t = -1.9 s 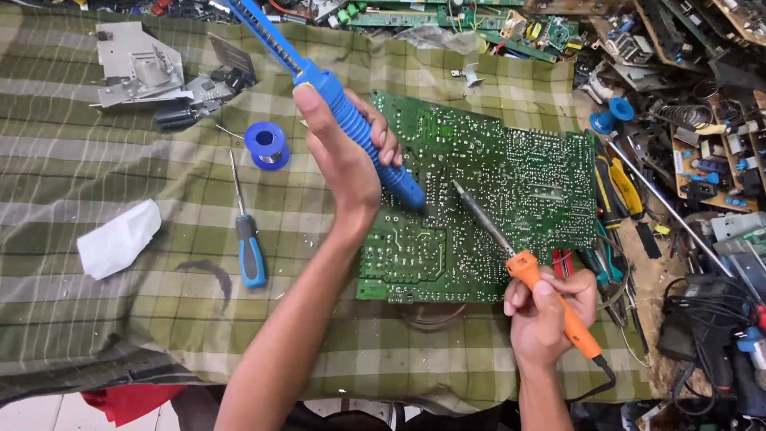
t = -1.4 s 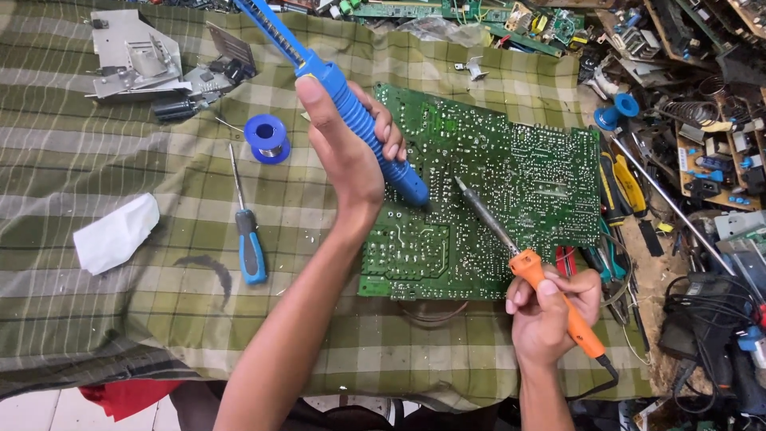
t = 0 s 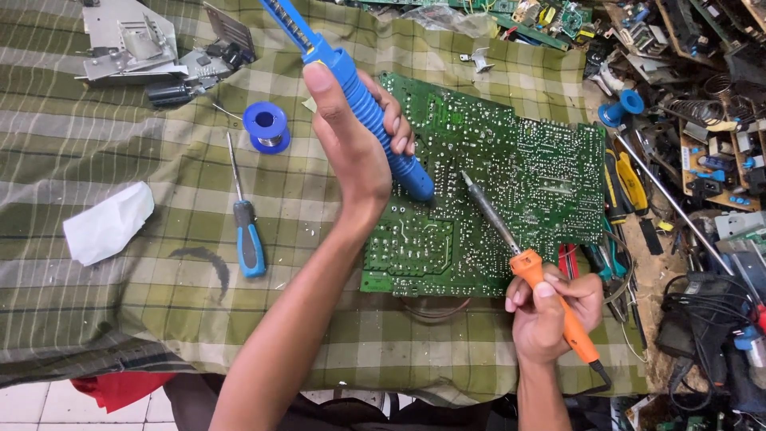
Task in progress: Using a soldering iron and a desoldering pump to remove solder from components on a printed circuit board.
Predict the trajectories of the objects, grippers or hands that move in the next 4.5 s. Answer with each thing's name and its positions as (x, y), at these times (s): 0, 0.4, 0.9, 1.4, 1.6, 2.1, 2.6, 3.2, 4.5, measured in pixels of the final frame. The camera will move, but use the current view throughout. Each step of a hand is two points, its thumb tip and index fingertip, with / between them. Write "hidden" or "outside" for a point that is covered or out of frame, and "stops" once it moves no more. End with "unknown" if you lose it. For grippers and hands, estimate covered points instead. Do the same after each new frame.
blue desoldering pump: (332, 68) (331, 67) (330, 67) (330, 67) (330, 67) (332, 68) (333, 69) (338, 52) (419, 35)
orange-handled soldering iron: (528, 267) (529, 266) (527, 265) (526, 265) (525, 265) (524, 265) (529, 265) (541, 266) (543, 271)
left hand: (314, 80)/(380, 105) (311, 79)/(381, 105) (312, 80)/(379, 105) (310, 80)/(378, 105) (310, 80)/(378, 105) (314, 83)/(381, 104) (314, 84)/(381, 106) (321, 72)/(390, 81) (408, 37)/(445, 73)
right hand: (541, 283)/(557, 293) (546, 284)/(560, 292) (544, 282)/(559, 289) (543, 282)/(558, 291) (542, 282)/(558, 291) (537, 283)/(556, 293) (545, 283)/(560, 291) (558, 278)/(570, 291) (560, 286)/(573, 300)

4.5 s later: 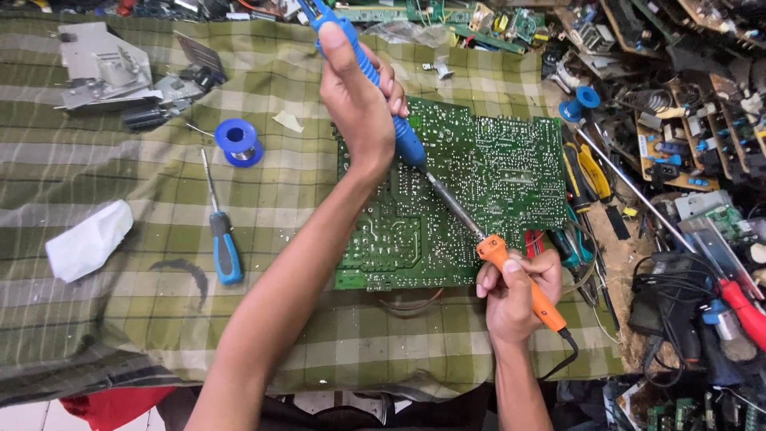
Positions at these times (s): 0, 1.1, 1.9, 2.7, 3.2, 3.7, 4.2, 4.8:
blue desoldering pump: (342, 38) outside outside (365, 70) (327, 73) (326, 76) (323, 74) (307, 53)
orange-handled soldering iron: (493, 250) (573, 421) outside (553, 224) (508, 245) (502, 246) stops
left hand: (329, 40)/(376, 71) outside outside (347, 77)/(397, 110) (308, 88)/(367, 109) (315, 91)/(368, 110) (317, 96)/(365, 112) (287, 64)/(349, 78)
right hand: (509, 262)/(522, 274) outside outside (566, 249)/(578, 242) (526, 260)/(536, 259) (521, 260)/(531, 260) (514, 259)/(526, 263) (517, 254)/(528, 259)

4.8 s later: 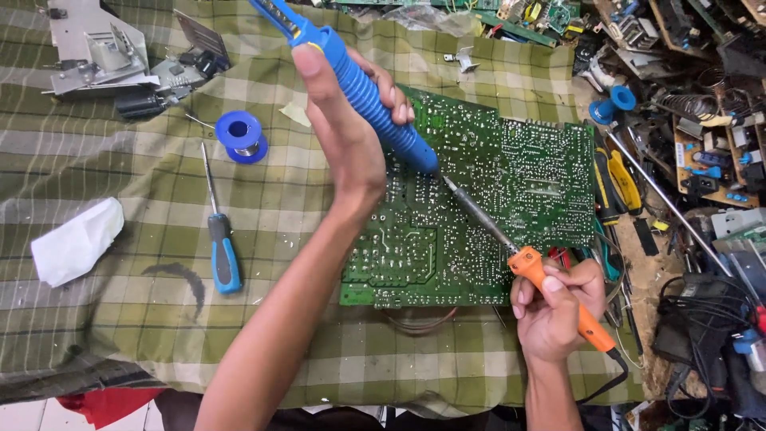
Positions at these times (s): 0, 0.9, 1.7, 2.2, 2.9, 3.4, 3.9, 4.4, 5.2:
blue desoldering pump: (326, 50) (356, 53) (345, 356) outside outside (436, 88) (371, 73) (367, 80) (364, 85)
orange-handled soldering iron: (527, 263) (526, 264) (615, 270) outside outside (569, 283) (532, 277) (526, 275) (524, 273)
left hand: (301, 66)/(374, 80) (348, 58)/(397, 82) (352, 390)/(332, 368) outside outside (417, 110)/(457, 132) (345, 93)/(409, 126) (342, 101)/(405, 128) (342, 99)/(404, 130)
right hand: (546, 279)/(559, 286) (545, 280)/(559, 288) (631, 303)/(616, 291) outside outside (585, 311)/(589, 302) (546, 294)/(559, 298) (543, 292)/(557, 296) (542, 287)/(555, 294)

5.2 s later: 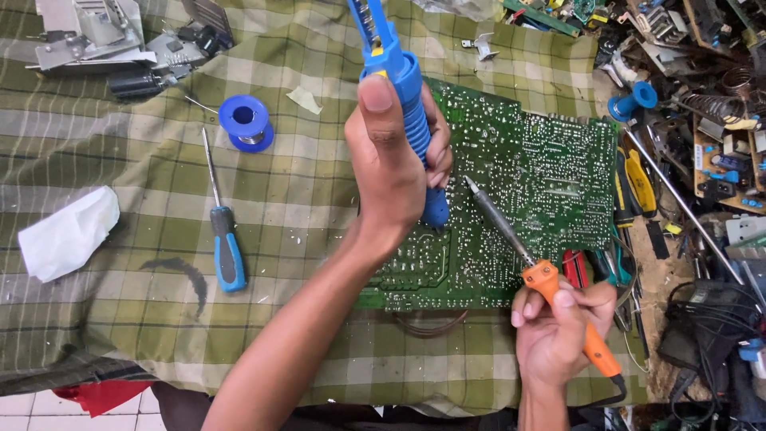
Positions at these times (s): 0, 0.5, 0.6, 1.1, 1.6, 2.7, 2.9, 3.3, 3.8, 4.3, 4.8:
blue desoldering pump: (396, 79) (400, 85) (399, 86) (394, 84) (388, 22) outside outside outside (311, 57) (320, 195) (326, 180)
orange-handled soldering iron: (541, 278) (541, 276) (534, 281) (522, 287) (527, 288) (529, 290) (563, 295) (580, 292) (565, 292) (547, 296) (546, 296)
left hand: (375, 97)/(433, 128) (383, 111)/(436, 137) (383, 114)/(437, 136) (371, 111)/(431, 133) (364, 31)/(429, 66) outside/(448, 40) outside outside (345, 81)/(304, 69) (344, 154)/(303, 144) (293, 106)/(248, 93)
right hand: (560, 293)/(572, 301) (558, 292)/(571, 303) (550, 299)/(561, 308) (530, 310)/(543, 316) (535, 315)/(543, 318) (538, 319)/(547, 317) (558, 327)/(571, 322) (567, 318)/(577, 312) (517, 317)/(541, 312) (487, 320)/(524, 321) (476, 317)/(527, 323)

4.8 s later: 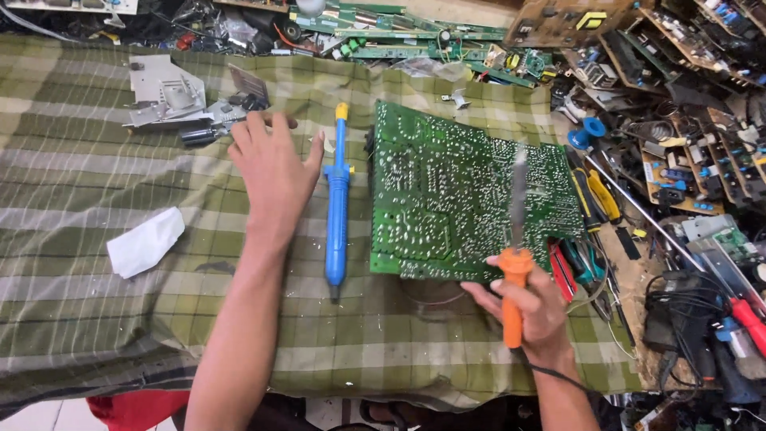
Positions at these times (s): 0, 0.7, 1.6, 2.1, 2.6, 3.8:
orange-handled soldering iron: (516, 262) (595, 131) (594, 185) (518, 193) (562, 196) (523, 271)
large green circuit board: (473, 196) (471, 142) (472, 203) stops
dark blue solder wire spool: (284, 153) (285, 152) (386, 165) (426, 240) (413, 212) (436, 191)
left hand: (319, 136)/(288, 129) (306, 167)/(282, 142) (389, 165)/(391, 129) (442, 254)/(454, 233) (424, 221)/(431, 186) (404, 214)/(447, 174)
right hand: (466, 291)/(502, 280) (497, 179)/(572, 159) (539, 218)/(570, 214) (477, 240)/(518, 217) (573, 225)/(564, 212) (540, 287)/(543, 281)

